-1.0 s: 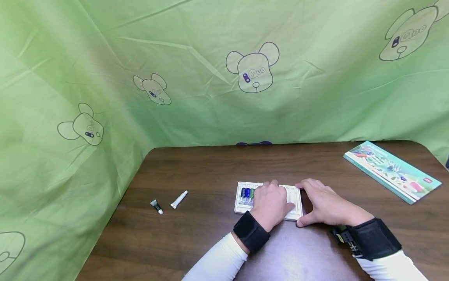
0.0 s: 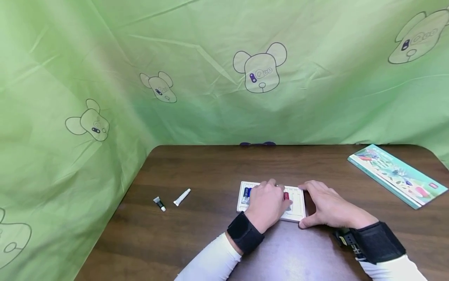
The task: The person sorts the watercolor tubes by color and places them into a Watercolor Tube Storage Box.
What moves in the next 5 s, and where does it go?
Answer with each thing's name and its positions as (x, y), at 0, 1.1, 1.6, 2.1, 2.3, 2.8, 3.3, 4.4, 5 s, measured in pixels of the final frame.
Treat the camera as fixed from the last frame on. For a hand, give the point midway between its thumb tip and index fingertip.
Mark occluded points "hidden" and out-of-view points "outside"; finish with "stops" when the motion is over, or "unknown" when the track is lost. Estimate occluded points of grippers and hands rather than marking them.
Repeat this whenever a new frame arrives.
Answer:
white paint tube: (182, 197) (185, 193) (182, 192) (182, 192) (182, 191) (196, 189) (242, 188) hidden hidden
left hand: (290, 200) (187, 198) (184, 194) (184, 195) (185, 195) (199, 194) (246, 189) (303, 198) (302, 196)

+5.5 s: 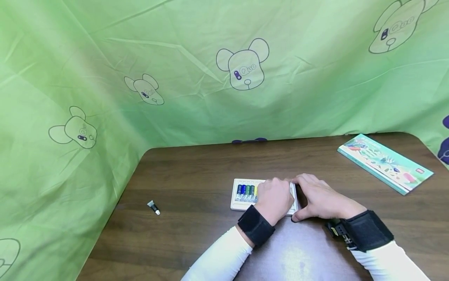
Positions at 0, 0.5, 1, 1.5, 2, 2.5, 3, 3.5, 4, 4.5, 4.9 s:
left hand: (292, 192) (292, 196) (294, 195) (294, 196) (294, 199) (295, 202) (293, 198) (277, 199) (275, 198) stops

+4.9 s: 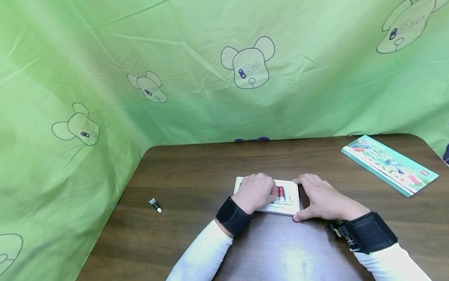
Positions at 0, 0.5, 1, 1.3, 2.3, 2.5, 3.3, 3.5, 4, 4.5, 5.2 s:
black paint tube: (155, 205) (156, 204) (157, 203) (169, 196) (262, 185) (267, 186) (296, 187) (295, 187) (291, 196) stops
left hand: (275, 197) (183, 192) (163, 207) (176, 200) (270, 187) (276, 188) (302, 191) (302, 194) (304, 200) (302, 199) (301, 198)

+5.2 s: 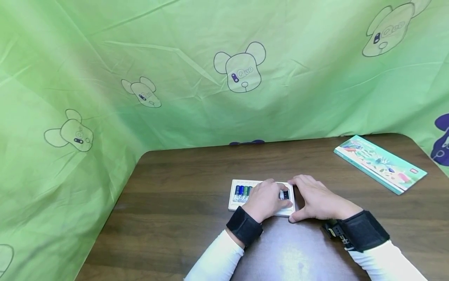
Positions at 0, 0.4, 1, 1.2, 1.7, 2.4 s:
left hand: (295, 199) (275, 192) (243, 199) stops

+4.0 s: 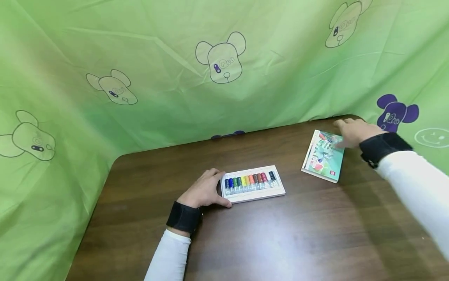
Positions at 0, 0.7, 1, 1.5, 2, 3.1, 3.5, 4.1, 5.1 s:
teal illustrated box sleeve: (325, 155) (317, 158) (319, 167) (316, 179) (312, 181) (297, 184) (290, 185) (277, 186) hidden
white tray of watercolor tubes: (252, 184) (252, 184) (252, 184) (251, 185) (252, 187) (255, 188) (254, 189) (243, 191) hidden
right hand: (341, 136) (324, 157) (324, 170) (317, 184) (313, 186) (298, 187) (290, 188) (277, 189) unknown

